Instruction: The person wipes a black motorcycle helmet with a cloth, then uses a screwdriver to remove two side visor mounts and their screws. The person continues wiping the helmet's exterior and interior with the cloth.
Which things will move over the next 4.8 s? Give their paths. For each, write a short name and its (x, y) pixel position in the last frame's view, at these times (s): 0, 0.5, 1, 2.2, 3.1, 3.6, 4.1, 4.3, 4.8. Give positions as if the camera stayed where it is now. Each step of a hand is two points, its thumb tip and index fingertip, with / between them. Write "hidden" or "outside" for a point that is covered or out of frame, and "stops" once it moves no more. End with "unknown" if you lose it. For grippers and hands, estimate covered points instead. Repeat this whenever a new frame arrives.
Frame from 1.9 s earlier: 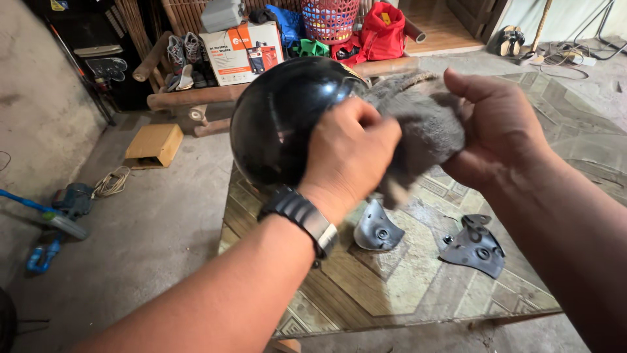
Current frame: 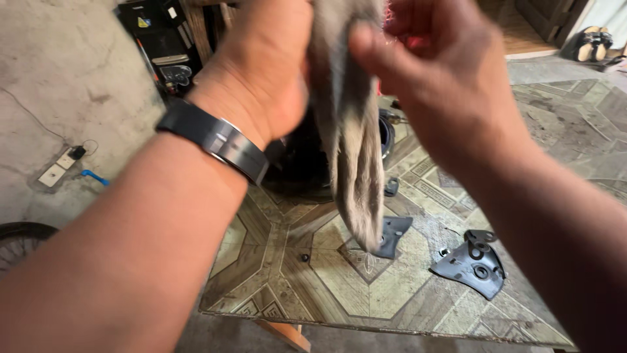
grey cloth: (351, 113) (330, 144) (302, 132) (324, 135) (343, 117) (350, 117) (308, 141) (320, 150) (344, 147)
left hand: outside (255, 22)/(250, 5) (181, 5)/outside (248, 136)/(277, 181) (276, 47)/(333, 56) (310, 67)/(314, 82) (252, 103)/(312, 93) (248, 101)/(311, 91) (293, 94)/(330, 99)
right hand: (362, 50)/(383, 29) (415, 32)/(402, 41) (423, 31)/(412, 23) (348, 66)/(325, 69) (386, 90)/(360, 87) (373, 87)/(346, 79) (372, 137)/(365, 85) (377, 105)/(381, 87) (363, 106)/(343, 107)

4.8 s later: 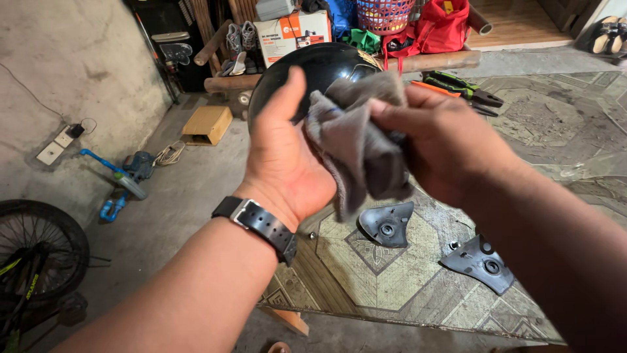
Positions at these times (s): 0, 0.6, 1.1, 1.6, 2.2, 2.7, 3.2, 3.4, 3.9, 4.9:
grey cloth: (359, 139) (348, 144) (358, 145) (386, 127) (351, 34) (325, 50) (351, 121) (353, 128) (401, 67) (443, 24)
black motorcycle helmet: (318, 98) (318, 98) (318, 98) (318, 98) (322, 116) (284, 108) (257, 94) (264, 102) (268, 66) (307, 86)
left hand: (305, 80)/(345, 87) (305, 98)/(340, 99) (332, 79)/(366, 89) (376, 63)/(399, 86) (283, 79)/(273, 72) (258, 97)/(258, 77) (253, 97)/(249, 75) (239, 74)/(252, 88) (229, 66)/(248, 72) (257, 51)/(276, 46)
right hand: (382, 95)/(358, 96) (429, 74)/(403, 82) (385, 106)/(356, 114) (399, 69)/(355, 77) (346, 50)/(366, 39) (316, 60)/(336, 53) (326, 140)/(345, 123) (334, 134)/(341, 133) (394, 30)/(385, 42) (414, 37)/(413, 47)

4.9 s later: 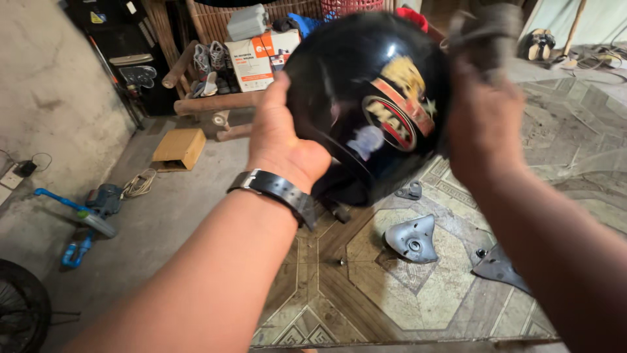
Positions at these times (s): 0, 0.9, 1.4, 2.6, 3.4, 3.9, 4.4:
grey cloth: (485, 41) (339, 103) (329, 98) (397, 53) (402, 88) (400, 83) (440, 54)
black motorcycle helmet: (364, 108) (308, 121) (310, 133) (355, 138) (332, 119) (345, 118) (370, 129)
left hand: (279, 72)/(297, 66) (262, 65)/(282, 72) (296, 41)/(325, 56) (359, 136)/(370, 122) (337, 81)/(337, 74) (341, 71)/(356, 69) (381, 70)/(383, 67)
right hand: (459, 54)/(447, 64) (353, 130)/(363, 87) (365, 128)/(342, 76) (395, 79)/(396, 69) (391, 108)/(398, 78) (396, 104)/(402, 72) (425, 80)/(411, 73)

